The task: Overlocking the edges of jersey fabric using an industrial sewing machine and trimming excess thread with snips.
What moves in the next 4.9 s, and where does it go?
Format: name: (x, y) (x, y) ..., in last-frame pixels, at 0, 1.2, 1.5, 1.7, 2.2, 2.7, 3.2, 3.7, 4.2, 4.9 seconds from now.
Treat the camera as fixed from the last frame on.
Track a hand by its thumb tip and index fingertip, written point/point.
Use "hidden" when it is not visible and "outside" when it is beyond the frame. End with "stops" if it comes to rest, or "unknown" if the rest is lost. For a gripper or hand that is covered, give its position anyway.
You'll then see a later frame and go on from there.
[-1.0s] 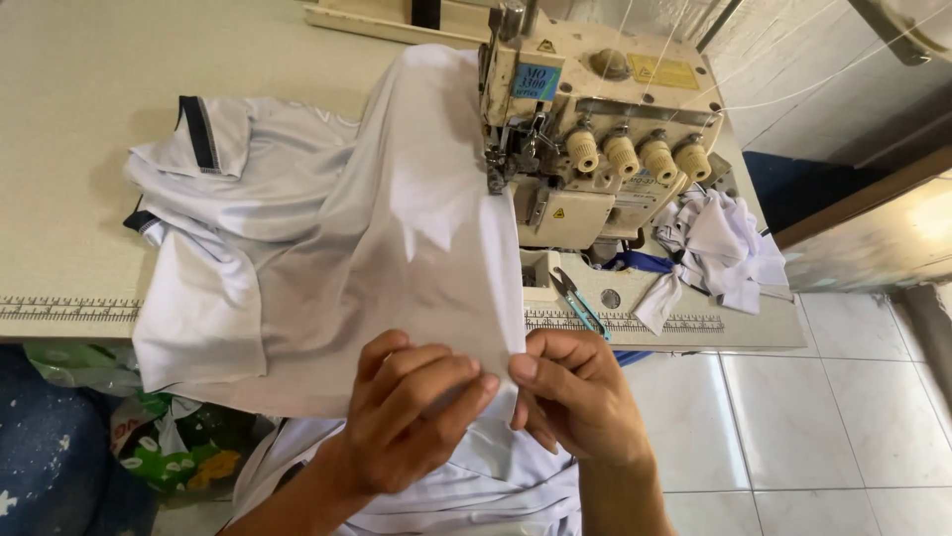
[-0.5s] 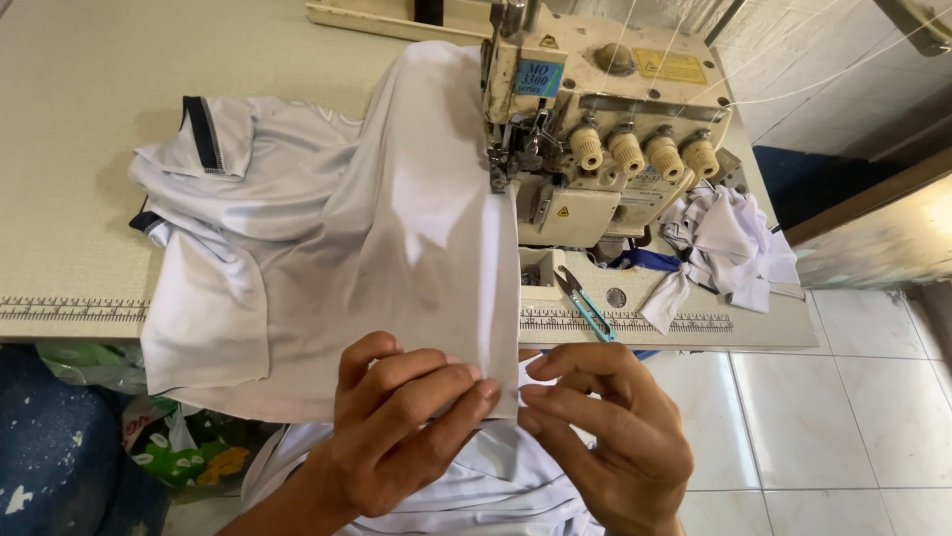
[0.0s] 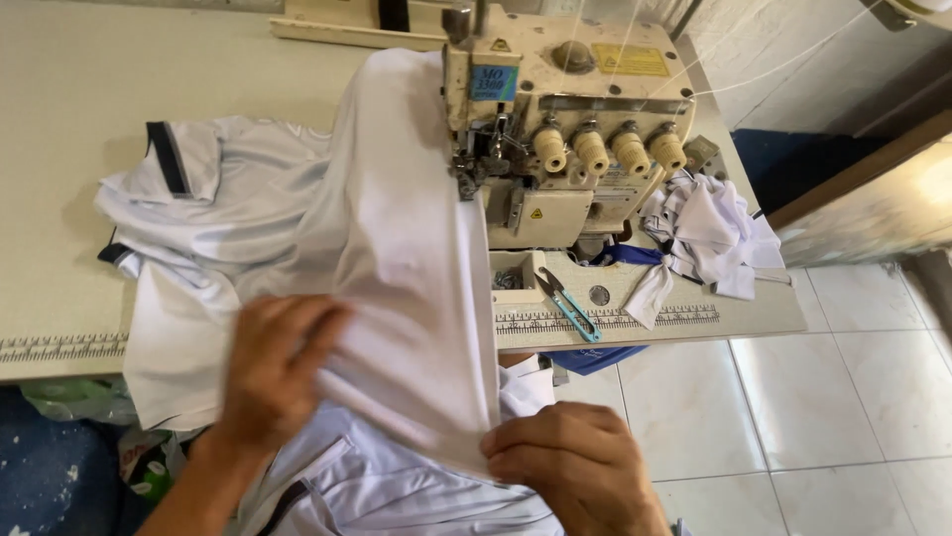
white jersey with dark cuffs: (327, 261) (337, 218) (317, 227) (309, 229) (306, 214) (287, 208) (265, 207) (248, 212) (230, 221) (213, 227)
turquoise thread snips: (567, 304) (567, 304) (567, 304) (567, 304) (567, 304) (567, 304) (567, 304) (561, 306) (556, 308) (444, 189)
left hand: (325, 337)/(348, 309) (264, 278)/(285, 260) (446, 369)/(437, 253) (460, 262)/(477, 241) (454, 245)/(465, 243) (409, 219)/(452, 203) (399, 201)/(442, 166) (392, 162)/(426, 135) (354, 155)/(369, 133) (343, 171)/(362, 176)
right hand: (518, 463)/(493, 463) (498, 377)/(486, 373) (480, 351)/(465, 346) (476, 339)/(459, 336) (484, 300)/(468, 297) (475, 252)/(465, 247) (465, 214)/(461, 205) (486, 250)/(482, 233) (554, 322)/(557, 305) (427, 199)/(443, 172)

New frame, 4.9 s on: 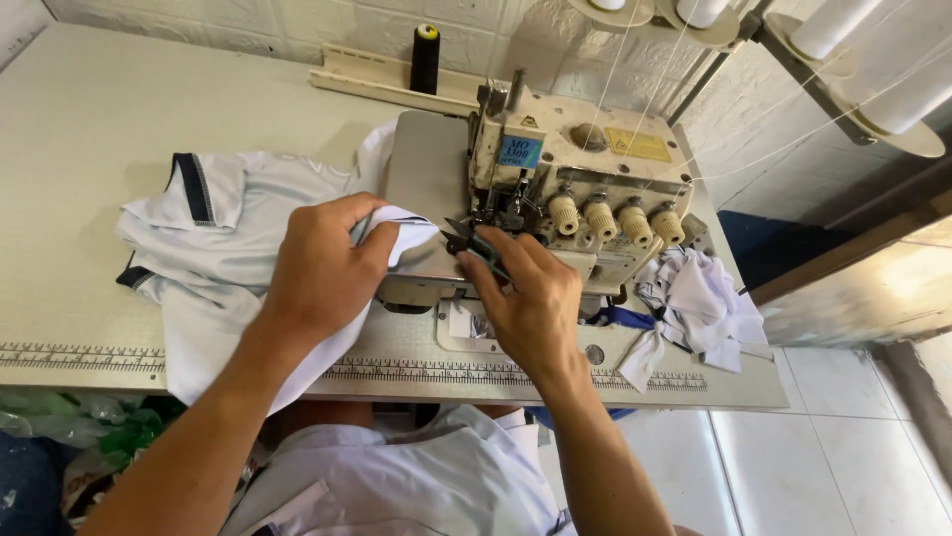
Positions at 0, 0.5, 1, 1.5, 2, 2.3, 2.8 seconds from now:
white jersey with dark cuffs: (260, 261) (249, 268) (284, 389) (437, 489) (399, 422) (380, 514) (405, 511)
turquoise thread snips: (479, 249) (535, 324) (570, 360) stops
left hand: (386, 222)/(400, 228) (320, 303)/(344, 306) (487, 481)/(453, 424) (310, 385)/(337, 374) (157, 397)/(160, 369) outside/(127, 489) outside/(273, 492)
right hand: (460, 255)/(477, 233) (522, 340)/(535, 309) (484, 401)/(452, 411) (623, 474)/(612, 448) (630, 374)/(611, 344) outside/(670, 447) (572, 511)/(547, 463)

